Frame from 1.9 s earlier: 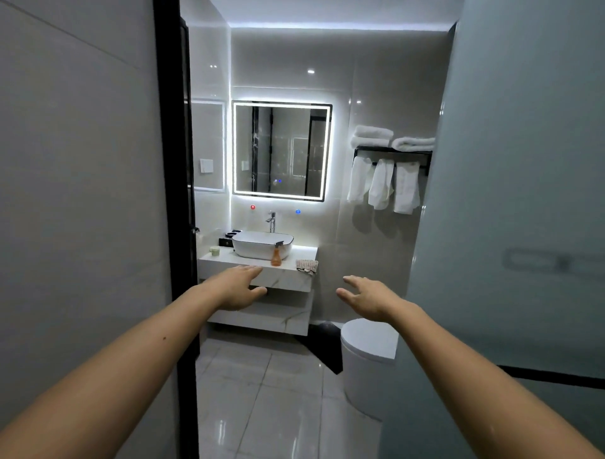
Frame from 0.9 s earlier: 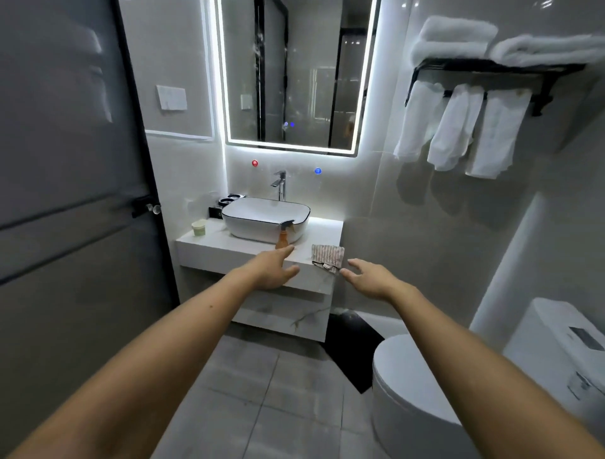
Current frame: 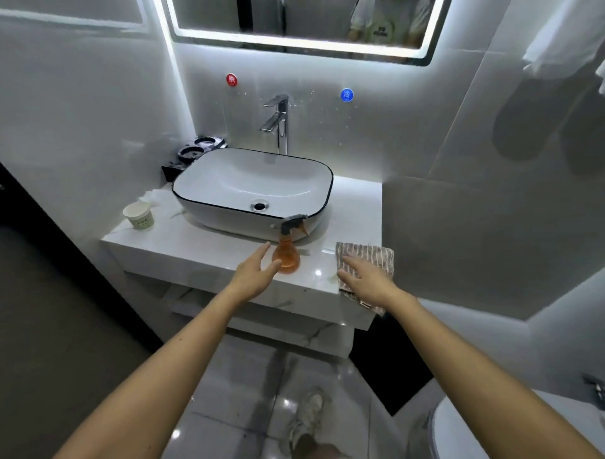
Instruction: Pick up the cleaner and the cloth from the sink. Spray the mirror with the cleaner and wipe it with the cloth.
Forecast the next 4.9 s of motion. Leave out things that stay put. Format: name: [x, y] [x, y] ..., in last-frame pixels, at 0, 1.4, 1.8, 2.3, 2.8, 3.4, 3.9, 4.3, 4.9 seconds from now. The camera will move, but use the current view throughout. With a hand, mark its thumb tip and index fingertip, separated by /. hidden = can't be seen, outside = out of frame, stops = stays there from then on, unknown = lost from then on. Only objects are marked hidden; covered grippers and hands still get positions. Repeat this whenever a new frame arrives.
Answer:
orange spray bottle: [286, 248] [290, 242] [305, 237] [322, 235] [339, 203] [346, 81] [342, 27] outside outside
brown striped cloth: [366, 272] [366, 272] [366, 272] [361, 270] [367, 218] [386, 77] [384, 14] outside outside
left hand: [282, 258]/[270, 238] [307, 232]/[303, 225] [324, 224]/[316, 215] [340, 219]/[332, 213] [356, 189]/[349, 179] [364, 50]/[356, 50] outside outside outside
right hand: [337, 269]/[341, 252] [340, 245]/[347, 241] [347, 238]/[354, 228] [353, 244]/[363, 245] [354, 200]/[364, 204] [382, 52]/[397, 50] outside outside outside

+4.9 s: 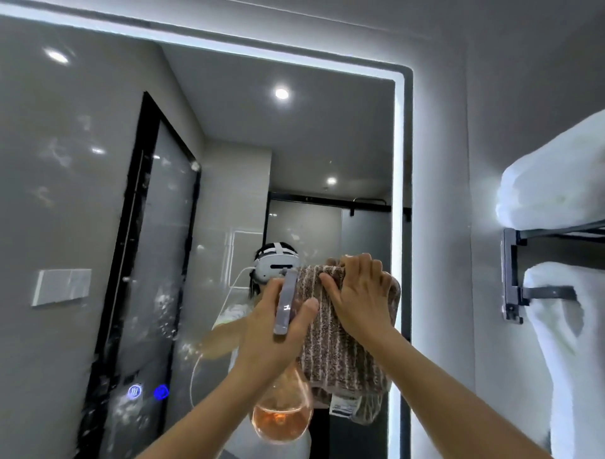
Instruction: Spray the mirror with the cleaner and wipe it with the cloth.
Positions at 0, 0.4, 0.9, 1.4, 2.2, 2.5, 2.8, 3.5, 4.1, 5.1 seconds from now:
orange spray bottle: [284, 371] [293, 345] [295, 345] [294, 333] [288, 337] [286, 340] [285, 335] [248, 299] [235, 320] [187, 363]
brown striped cloth: [345, 339] [345, 330] [349, 332] [348, 332] [347, 335] [346, 335] [345, 335] [305, 260] [301, 275] [285, 293]
left hand: [317, 295]/[304, 296] [320, 279]/[310, 280] [324, 277]/[310, 273] [304, 266]/[305, 285] [309, 273]/[314, 289] [304, 274]/[311, 290] [297, 278]/[301, 293] [267, 245]/[267, 249] [256, 262]/[253, 264] [210, 293]/[221, 303]
right hand: [325, 274]/[344, 269] [323, 276]/[333, 268] [324, 305]/[336, 273] [320, 307]/[337, 275] [320, 309]/[337, 276] [320, 309]/[337, 278] [319, 309]/[337, 278] [279, 225]/[310, 190] [278, 239]/[285, 210] [264, 260]/[279, 232]

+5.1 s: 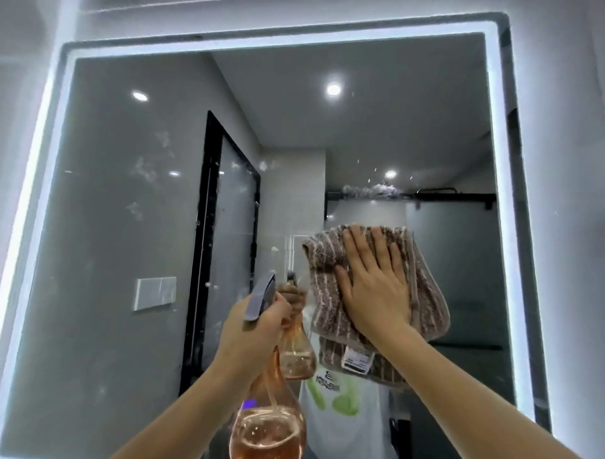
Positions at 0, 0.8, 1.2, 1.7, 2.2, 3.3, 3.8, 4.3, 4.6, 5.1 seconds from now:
orange spray bottle: [268, 380] [269, 377] [239, 379] [193, 389] [167, 385] hidden hidden outside outside outside
brown striped cloth: [373, 301] [361, 310] [363, 306] [277, 341] [246, 357] [338, 393] [396, 415] [461, 440] [334, 406] [112, 381]
left hand: [285, 301]/[299, 313] [278, 298]/[290, 311] [256, 299]/[255, 313] [222, 313]/[229, 314] [197, 322]/[203, 324] unknown
right hand: [340, 263]/[353, 230] [325, 278]/[336, 244] [324, 275]/[336, 239] [251, 316]/[258, 279] [217, 334]/[216, 296] [328, 361]/[331, 318] unknown

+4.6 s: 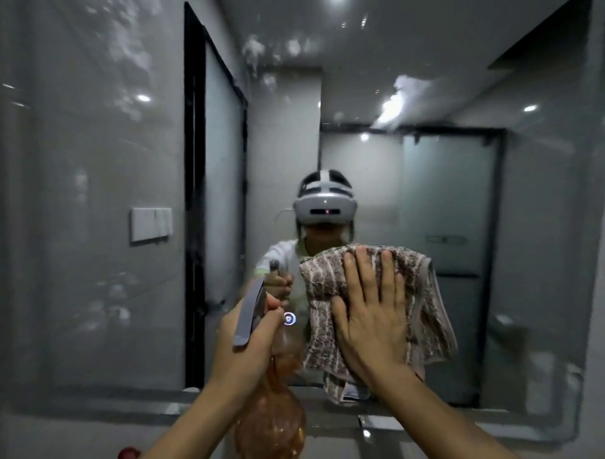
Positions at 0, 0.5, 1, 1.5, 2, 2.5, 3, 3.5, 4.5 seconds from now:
orange spray bottle: [269, 383] outside outside outside outside outside [32, 234] [192, 176] [196, 154]
brown striped cloth: [376, 320] [127, 307] [81, 303] [58, 357] [56, 362] [63, 232] [181, 158] [305, 163] [297, 140]
left hand: [284, 304]/[286, 310] [30, 307]/[33, 317] outside outside outside outside [57, 158]/[51, 165] [203, 80]/[212, 96] [214, 78]/[220, 81]
right hand: [337, 288]/[354, 245] [93, 290]/[103, 245] [34, 289]/[45, 247] [9, 348]/[10, 314] [18, 351]/[2, 327] [27, 210]/[16, 183] [137, 119]/[143, 90] [273, 113]/[282, 82] [259, 78]/[263, 33]

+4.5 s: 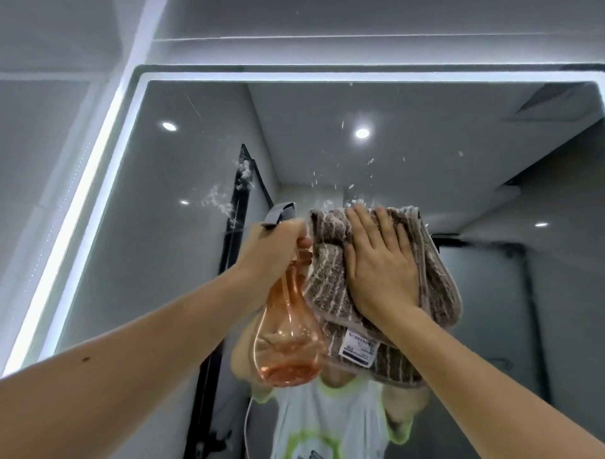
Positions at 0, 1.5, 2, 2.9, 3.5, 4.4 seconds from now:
orange spray bottle: [286, 305] [152, 274] [162, 299] [174, 290] [164, 249] [121, 269]
brown striped cloth: [381, 292] [288, 242] [291, 245] [291, 246] [272, 208] [210, 214]
left hand: [312, 238]/[316, 241] [180, 222]/[172, 222] [195, 250]/[192, 257] [193, 233]/[193, 235] [182, 197]/[184, 199] [145, 203]/[146, 204]
right hand: [347, 235]/[350, 200] [252, 196]/[263, 161] [253, 198]/[264, 163] [253, 201]/[264, 167] [235, 161]/[247, 130] [171, 179]/[175, 148]

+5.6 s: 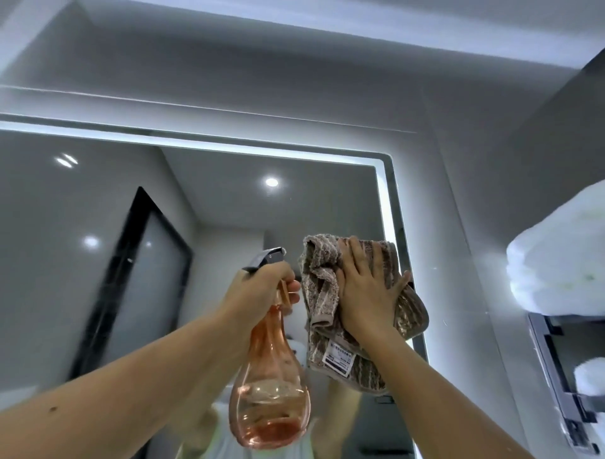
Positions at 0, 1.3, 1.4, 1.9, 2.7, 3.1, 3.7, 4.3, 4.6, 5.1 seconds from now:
orange spray bottle: [269, 350] [105, 311] [64, 313] outside outside [41, 443] outside outside outside outside
brown striped cloth: [361, 310] [215, 260] [186, 258] outside outside [194, 325] [395, 363] [147, 388] outside outside
left hand: [297, 277]/[300, 278] [139, 245]/[145, 245] [101, 248]/[104, 248] outside outside [108, 332]/[105, 349] [333, 368]/[339, 383] [38, 392]/[19, 420] outside outside
right hand: [338, 265]/[344, 232] [177, 218]/[195, 188] [147, 215]/[166, 184] outside outside [163, 289]/[172, 250] [366, 328]/[360, 285] [87, 360]/[117, 314] outside outside

